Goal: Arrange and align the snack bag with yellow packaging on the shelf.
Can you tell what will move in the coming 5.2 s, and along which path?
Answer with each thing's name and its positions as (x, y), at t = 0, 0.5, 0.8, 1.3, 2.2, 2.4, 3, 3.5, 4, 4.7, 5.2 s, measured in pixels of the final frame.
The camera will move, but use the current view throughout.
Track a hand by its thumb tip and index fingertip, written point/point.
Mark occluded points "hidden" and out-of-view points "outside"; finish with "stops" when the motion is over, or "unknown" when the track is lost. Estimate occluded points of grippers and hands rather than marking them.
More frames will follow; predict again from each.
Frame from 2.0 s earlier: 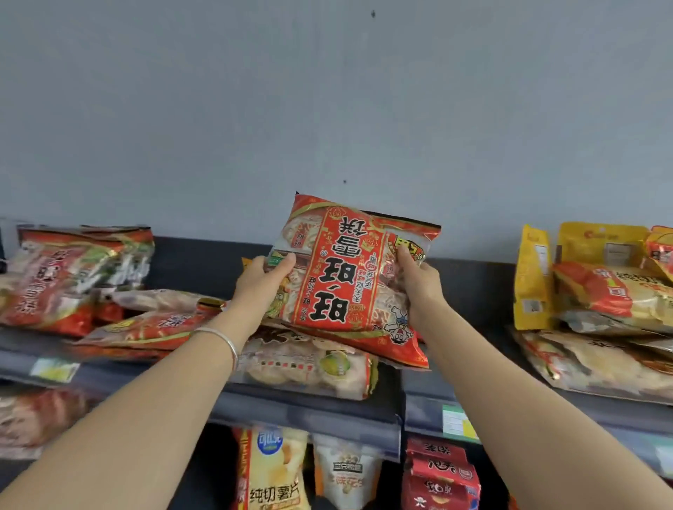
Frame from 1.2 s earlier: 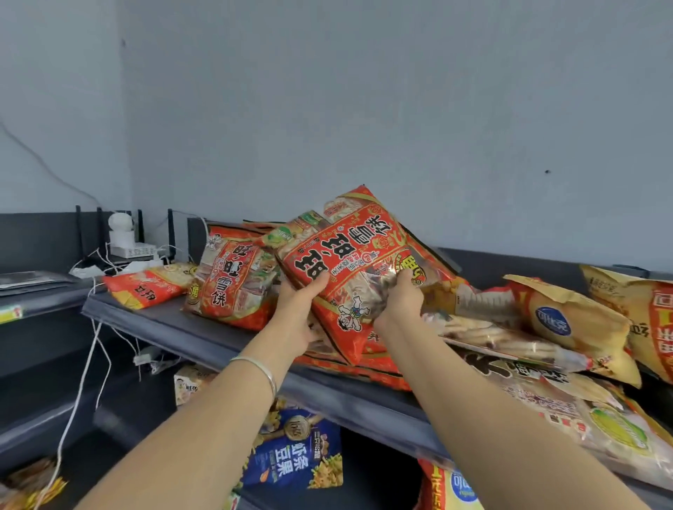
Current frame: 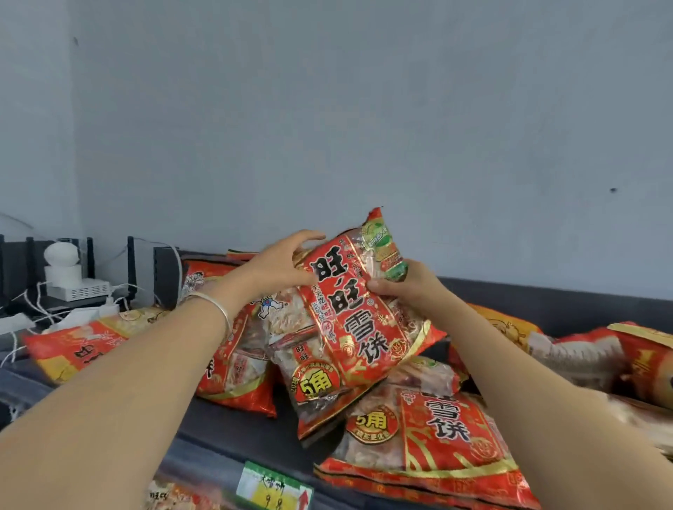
red snow rice cracker bag: (345, 321) (409, 270) (422, 263) (393, 300) (381, 323) stops
clear and white rice cracker bag: (426, 373) (426, 373) (426, 373) (426, 373) (393, 370) (398, 358) (418, 312) (446, 278) outside outside outside
yellow chip bag with blue logo: (647, 363) (647, 363) (647, 363) (647, 363) (647, 363) (647, 363) (647, 363) (647, 363) outside outside outside
left hand: (321, 279)/(329, 237) (347, 254)/(316, 218) (375, 295)/(347, 253) (381, 319)/(359, 269) (345, 331)/(350, 321) (342, 314)/(346, 309) (360, 299)/(344, 281) (409, 299)/(395, 282) (617, 263)/(589, 230) outside outside
right hand: (363, 289)/(372, 278) (454, 254)/(450, 256) (460, 259)/(457, 256) (421, 300)/(459, 265) (356, 383)/(361, 347) (364, 348)/(362, 335) (424, 279)/(424, 261) (486, 260)/(489, 249) outside unknown

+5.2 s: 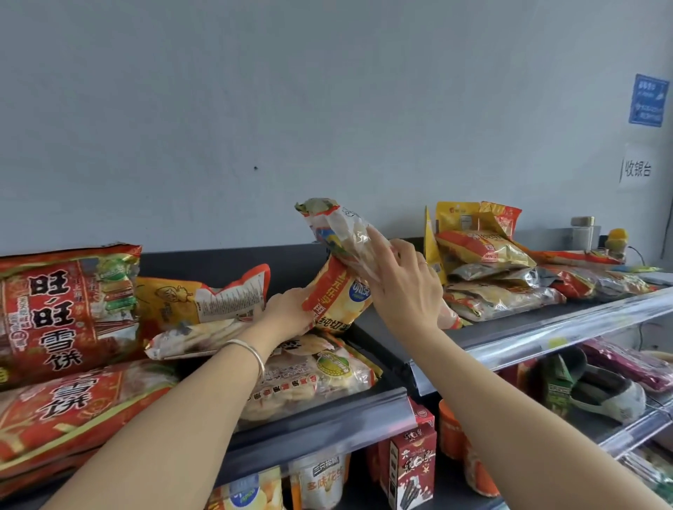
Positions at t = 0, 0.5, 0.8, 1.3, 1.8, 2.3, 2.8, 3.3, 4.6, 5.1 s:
red snow rice cracker bag: (61, 318) (61, 318) (61, 318) (61, 318) (61, 318) (82, 350) (98, 322) (95, 321) (48, 263) (48, 263)
red snow rice cracker bag: (74, 415) (74, 415) (74, 415) (74, 415) (74, 415) (74, 415) (74, 415) (74, 415) outside outside
clear and white rice cracker bag: (357, 252) (354, 268) (338, 305) (319, 315) (345, 314) stops
yellow chip bag with blue logo: (342, 292) (314, 299) (323, 272) stops
left hand: (307, 314)/(318, 296) (332, 311)/(329, 292) (284, 295)/(287, 304) (239, 312)/(243, 314) (108, 339)/(116, 337) outside outside (34, 337)/(36, 288) outside outside
right hand: (367, 281)/(374, 232) (372, 272)/(390, 229) (333, 319)/(309, 269) (309, 331)/(291, 297) (121, 339)/(104, 330) (46, 342)/(40, 297) (45, 264)/(53, 262) (76, 302)/(64, 276) (82, 337)/(117, 331) (64, 314)/(93, 349)

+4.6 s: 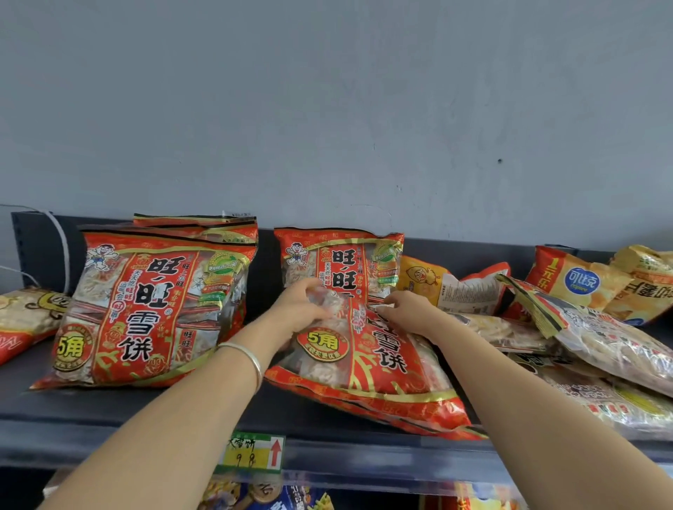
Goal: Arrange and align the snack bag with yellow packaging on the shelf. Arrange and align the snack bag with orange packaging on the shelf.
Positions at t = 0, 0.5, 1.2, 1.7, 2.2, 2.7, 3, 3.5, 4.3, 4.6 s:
red snow rice cracker bag: (368, 358) (335, 330) (346, 298) (338, 313) (327, 311) stops
orange mini bun pouch: (454, 287) (454, 287) (454, 287) (454, 287) (454, 287) (453, 284) (448, 280) (464, 259) (481, 261) (481, 256)
left hand: (334, 315)/(322, 279) (301, 252)/(309, 225) (310, 287)/(288, 239) (316, 290)/(304, 260) (405, 291)/(403, 265) (458, 315)/(457, 296) (446, 294)/(446, 281) (448, 288)/(440, 270) (518, 251)/(464, 243) (503, 250)/(479, 252)
right hand: (374, 305)/(386, 304) (365, 283)/(373, 316) (392, 253)/(431, 242) (384, 263)/(402, 274) (421, 283)/(421, 268) (490, 301)/(491, 296) (455, 285)/(447, 271) (495, 264)/(495, 270) (529, 232)/(497, 246) (525, 253)/(521, 254)

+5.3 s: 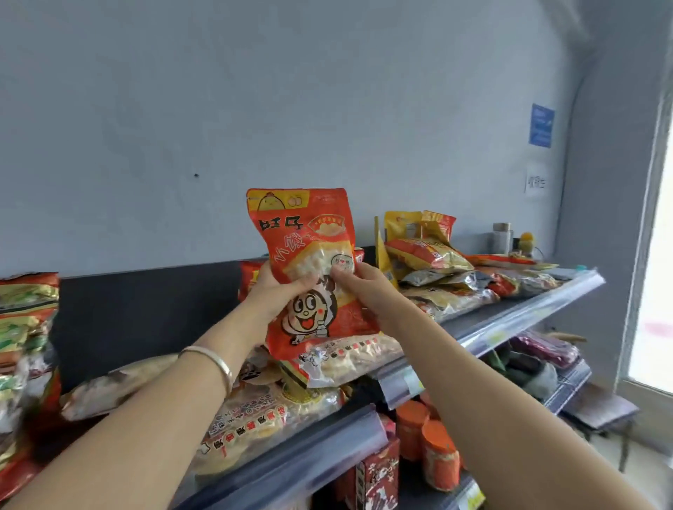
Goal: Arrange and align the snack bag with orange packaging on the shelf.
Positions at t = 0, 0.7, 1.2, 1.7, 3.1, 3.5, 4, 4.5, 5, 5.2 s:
orange mini bun pouch: (310, 271) (502, 246) (531, 238) (521, 216) stops
orange mini bun pouch: (437, 226) (437, 226) (437, 226) (446, 237) (422, 269) (439, 253) (435, 233) (442, 250) stops
left hand: (320, 273)/(296, 257) (471, 252)/(447, 236) (491, 260)/(489, 247) (475, 267)/(464, 267) (433, 253)/(407, 267) (435, 246)/(409, 249) (437, 236)/(417, 236) (438, 242)/(420, 248) (422, 241)/(411, 254) (423, 243)/(408, 257)
right hand: (328, 269)/(329, 272) (488, 252)/(494, 249) (520, 242)/(535, 239) (512, 217)/(525, 214) (452, 255)/(446, 259) (461, 256)/(453, 249) (446, 252)/(441, 247) (439, 240)/(443, 239) (436, 237)/(431, 238) (437, 234)/(430, 241)

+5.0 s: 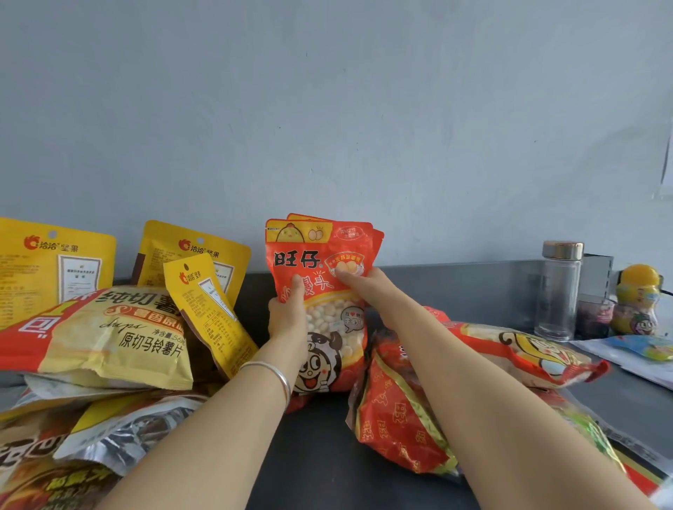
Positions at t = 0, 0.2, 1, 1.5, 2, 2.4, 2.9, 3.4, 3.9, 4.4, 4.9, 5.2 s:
orange mini bun pouch: (321, 305) (326, 308) (327, 237) stops
orange mini bun pouch with bee cartoon: (526, 355) (526, 355) (492, 343) (516, 346) (475, 241) (356, 294) (352, 354) (341, 330) (348, 330) (354, 341) stops
red and clear rice cracker bag: (463, 415) (463, 415) (463, 415) (475, 406) (502, 384) (530, 376) stops
left hand: (296, 273)/(293, 294) (300, 277)/(291, 298) (394, 296)/(380, 270) (484, 404)/(439, 344) (456, 295)/(438, 290) (373, 274)/(334, 250) (330, 330)/(289, 305) (347, 339)/(299, 299) (349, 354)/(306, 306) (298, 303)/(307, 288) (25, 299)/(47, 275) outside/(13, 313)
right hand: (334, 266)/(342, 266) (344, 260)/(349, 270) (440, 310)/(447, 298) (563, 364)/(550, 353) (521, 276)/(512, 264) (375, 295)/(368, 306) (346, 368)/(398, 290) (356, 336)/(381, 291) (363, 347)/(382, 305) (331, 309)/(332, 281) (112, 303)/(119, 288) (24, 358)/(90, 298)

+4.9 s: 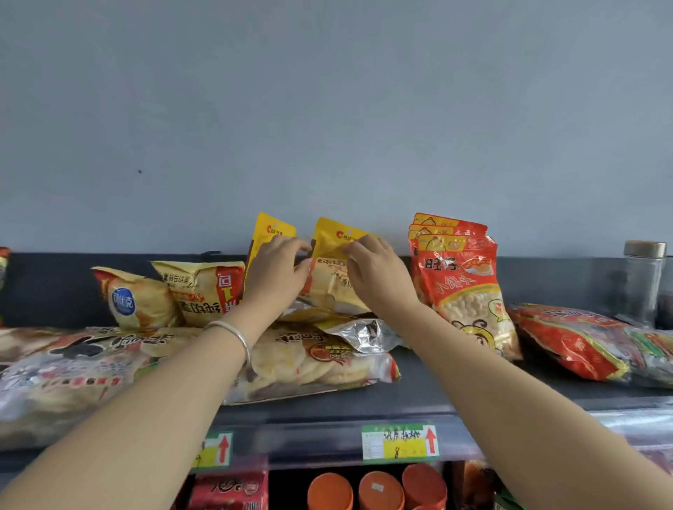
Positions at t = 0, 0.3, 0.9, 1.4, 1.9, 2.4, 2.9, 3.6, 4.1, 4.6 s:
yellow and red potato chip bag: (334, 284) (320, 280) (318, 280) (327, 283) (321, 281) (325, 286) (325, 290) (325, 292) (314, 289) (304, 290)
yellow walnut pouch: (387, 287) (387, 287) (387, 287) (387, 287) (387, 287) (387, 287) (387, 287) (365, 280) (387, 283) (370, 281)
left hand: (306, 256)/(308, 245) (285, 293)/(279, 266) (293, 291)/(275, 250) (330, 302)/(344, 284) (299, 294)/(326, 276) (324, 298)/(327, 296) (365, 306)/(366, 280) (369, 297)/(341, 274) (367, 301)/(341, 276) (357, 299)/(329, 273)
right hand: (350, 260)/(344, 253) (298, 288)/(316, 260) (300, 285)/(312, 262) (363, 293)/(356, 297) (352, 324)/(348, 326) (377, 305)/(365, 316) (388, 313)/(399, 278) (355, 322)/(376, 268) (408, 292)/(404, 276) (388, 290)/(393, 284)

